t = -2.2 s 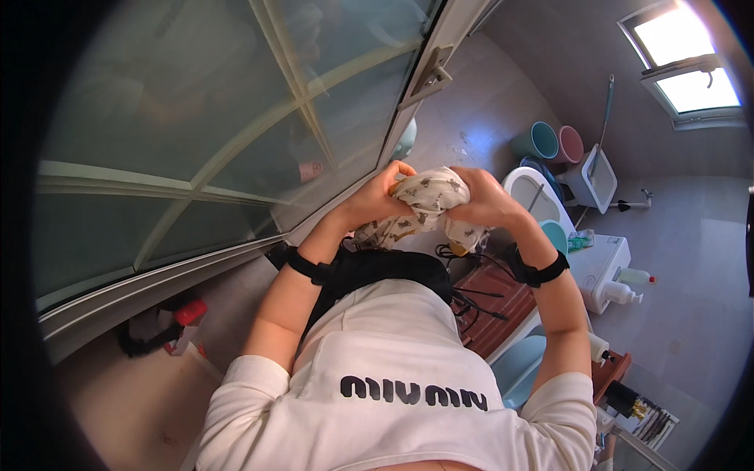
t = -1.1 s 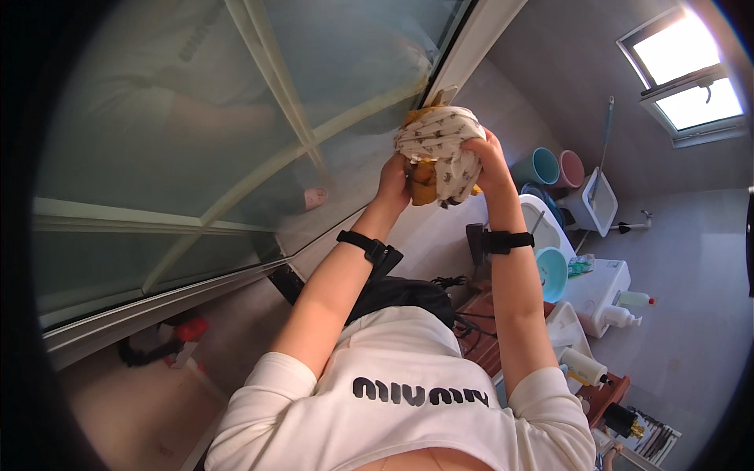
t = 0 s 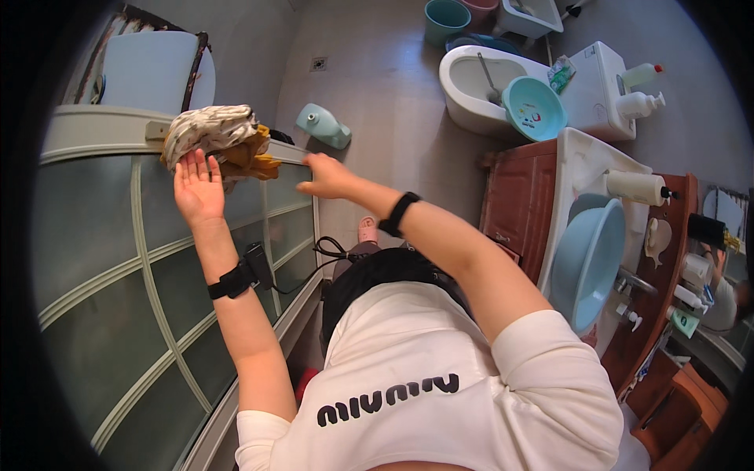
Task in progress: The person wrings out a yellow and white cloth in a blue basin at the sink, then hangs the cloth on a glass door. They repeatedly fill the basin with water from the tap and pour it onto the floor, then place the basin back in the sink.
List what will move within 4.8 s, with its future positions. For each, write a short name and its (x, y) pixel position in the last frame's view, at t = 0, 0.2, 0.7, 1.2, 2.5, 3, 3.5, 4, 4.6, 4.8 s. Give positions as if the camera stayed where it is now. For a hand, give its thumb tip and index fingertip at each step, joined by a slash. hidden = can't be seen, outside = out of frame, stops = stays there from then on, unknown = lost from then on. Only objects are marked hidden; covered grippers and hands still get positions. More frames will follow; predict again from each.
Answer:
large blue basin with elephant print: (589, 264) (589, 264) (589, 264) (589, 264) (620, 312) (504, 323) (408, 263) (410, 252) (405, 258) (398, 257)
left hand: (177, 166)/(184, 154) (174, 169)/(181, 158) (193, 169)/(200, 158) (310, 172)/(316, 169) (558, 271)/(561, 252) (464, 273)/(467, 234) (375, 278)/(369, 257) (288, 294)/(289, 289) (291, 292)/(292, 288) (295, 297)/(296, 292)
right hand: (301, 187)/(306, 158) (386, 180)/(390, 168) (472, 225)/(472, 223) (466, 290)/(464, 288) (555, 318)/(554, 314) (505, 318)/(506, 309) (446, 296)/(452, 284) (453, 281)/(455, 273) (447, 277)/(449, 269) (440, 275)/(441, 268)

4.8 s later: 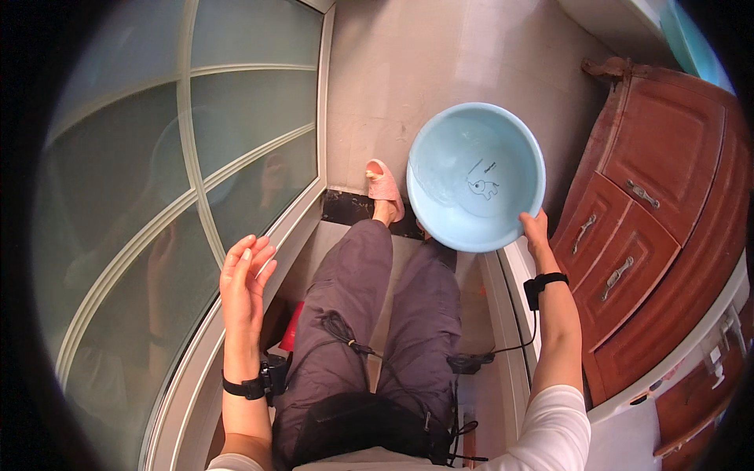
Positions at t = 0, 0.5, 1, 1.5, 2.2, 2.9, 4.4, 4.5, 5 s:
large blue basin with elephant print: (476, 177) (448, 157) (467, 169) (527, 194) (472, 166) (499, 182) (504, 175) (503, 184) (425, 150)
right hand: (522, 216)/(522, 203) (497, 185)/(499, 169) (519, 207)/(519, 196) (563, 239)/(565, 224) (522, 198)/(524, 183) (532, 237)/(538, 227) (544, 231)/(550, 217) (543, 232)/(549, 217) (461, 167)/(480, 144)

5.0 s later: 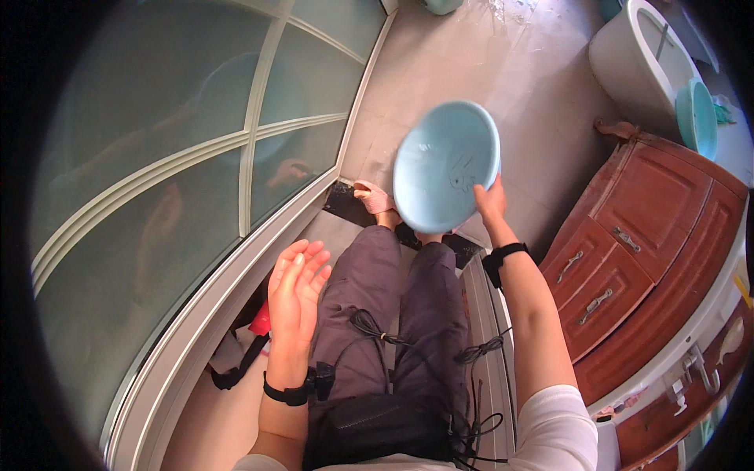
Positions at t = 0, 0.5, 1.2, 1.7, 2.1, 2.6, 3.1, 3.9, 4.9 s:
large blue basin with elephant print: (447, 166) (481, 108) (482, 211) (446, 120) (504, 101) (507, 225) (488, 154) (547, 180) (687, 353)
left hand: (299, 257)/(305, 243) (304, 255)/(311, 240) (309, 252)/(316, 238) (299, 263)/(306, 250) (306, 264)/(313, 248) (320, 258)/(328, 242) (299, 252)/(306, 237) (237, 210)/(255, 179) unknown
right hand: (479, 188)/(498, 172) (511, 171)/(514, 165) (511, 250)/(520, 239) (472, 147)/(485, 143) (537, 174)/(544, 173) (533, 274)/(532, 275) (509, 154)/(516, 159) (592, 223)/(586, 234) (664, 388)/(661, 376)

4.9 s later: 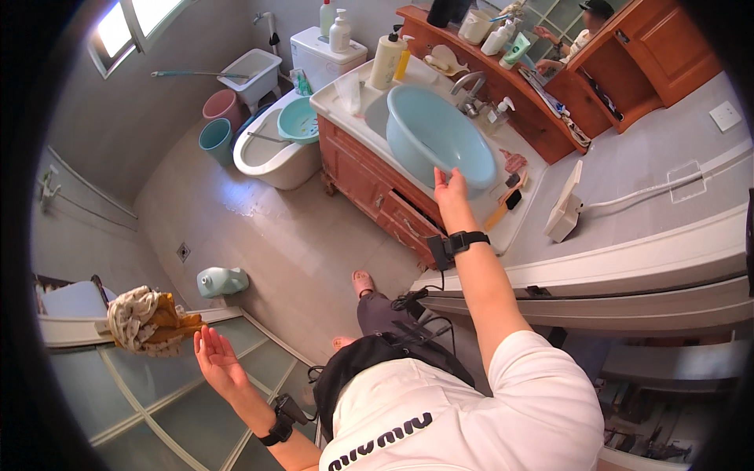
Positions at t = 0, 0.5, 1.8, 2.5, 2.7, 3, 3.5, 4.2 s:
small turquoise basin with cartoon print: (299, 120) (299, 120) (299, 120) (299, 120) (299, 120) (311, 123) (290, 128) (267, 220)
chrome faucet with lever: (468, 98) (468, 98) (473, 113) (459, 100) stops
left hand: (200, 343)/(197, 332) (190, 293)/(187, 283) (201, 247)/(200, 242) (206, 227)/(207, 226) (202, 244)/(204, 243) (205, 274)/(208, 276) (221, 272)/(224, 273) (262, 335)/(262, 331)
right hand: (455, 166)/(451, 168) (462, 114)/(458, 116) (476, 134)/(482, 120) (274, 139)/(271, 146) (287, 143)/(288, 153) (312, 139)/(313, 145) (304, 140)/(308, 139) (295, 221)/(298, 220)

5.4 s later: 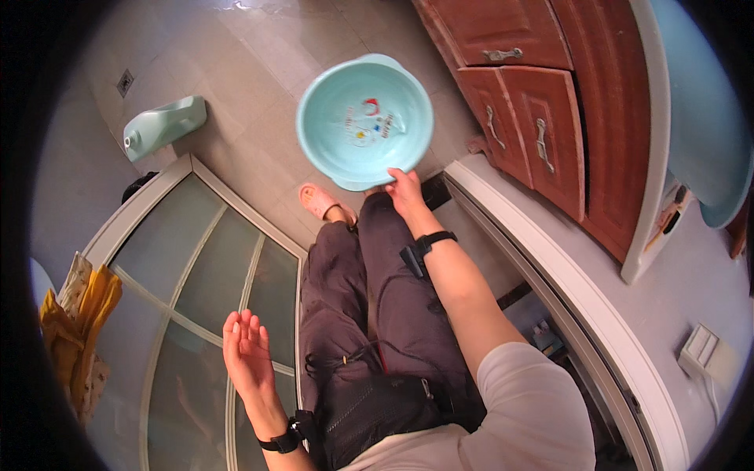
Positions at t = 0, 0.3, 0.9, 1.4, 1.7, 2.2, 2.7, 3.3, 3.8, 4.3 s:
small turquoise basin with cartoon print: (365, 122) (404, 130) (360, 110) (324, 64) (339, 46) (353, 30) (320, 33) (272, 56) outside (370, 13)
left hand: (232, 327)/(235, 314) (242, 316)/(244, 304) (201, 350)/(200, 322) (133, 328)/(131, 291) (115, 296)/(116, 251) (101, 289)/(105, 242) (88, 291)/(87, 248) (110, 344)/(105, 310) (139, 400)/(128, 375) (184, 393)/(178, 371)
right hand: (390, 169)/(393, 162) (413, 172)/(419, 166) (377, 168)/(376, 158) (356, 146)/(354, 131) (372, 136)/(371, 120) (386, 130)/(384, 111) (376, 127)/(373, 103) (349, 129)/(353, 117) (417, 59)/(419, 52) (445, 71)/(447, 61)

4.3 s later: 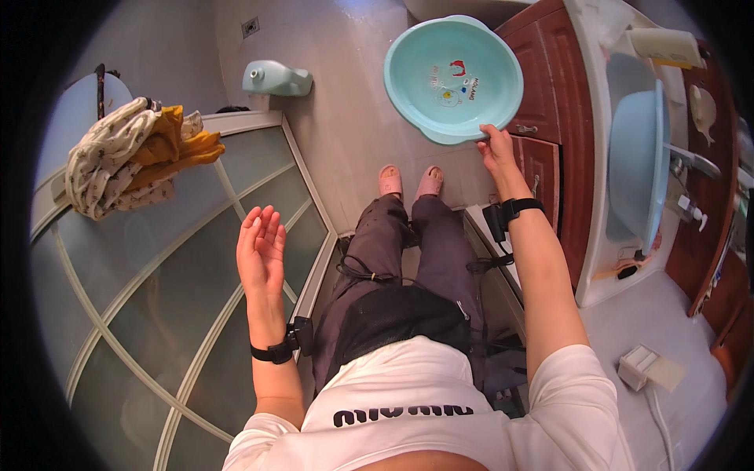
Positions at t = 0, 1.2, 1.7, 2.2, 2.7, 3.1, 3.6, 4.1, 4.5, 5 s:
small turquoise basin with cartoon print: (454, 80) (444, 149) (421, 138) (462, 181) (448, 134) (427, 113) (464, 179) (411, 127) (441, 147) (422, 88)
left hand: (253, 220)/(257, 209) (322, 249)/(324, 245) (325, 249)/(326, 245) (325, 240)/(325, 235) (321, 245)/(321, 241) (323, 243)/(324, 239) (325, 237)/(327, 233) (306, 246)/(309, 240) (300, 243)/(302, 238) (272, 229)/(274, 222)
right hand: (482, 125)/(485, 120) (466, 162)/(472, 153) (445, 165)/(446, 161) (472, 211)/(476, 208) (453, 147)/(459, 147) (449, 142)/(453, 141) (480, 204)/(487, 205) (419, 130)/(428, 129) (450, 146)/(456, 147) (446, 106)/(448, 110)

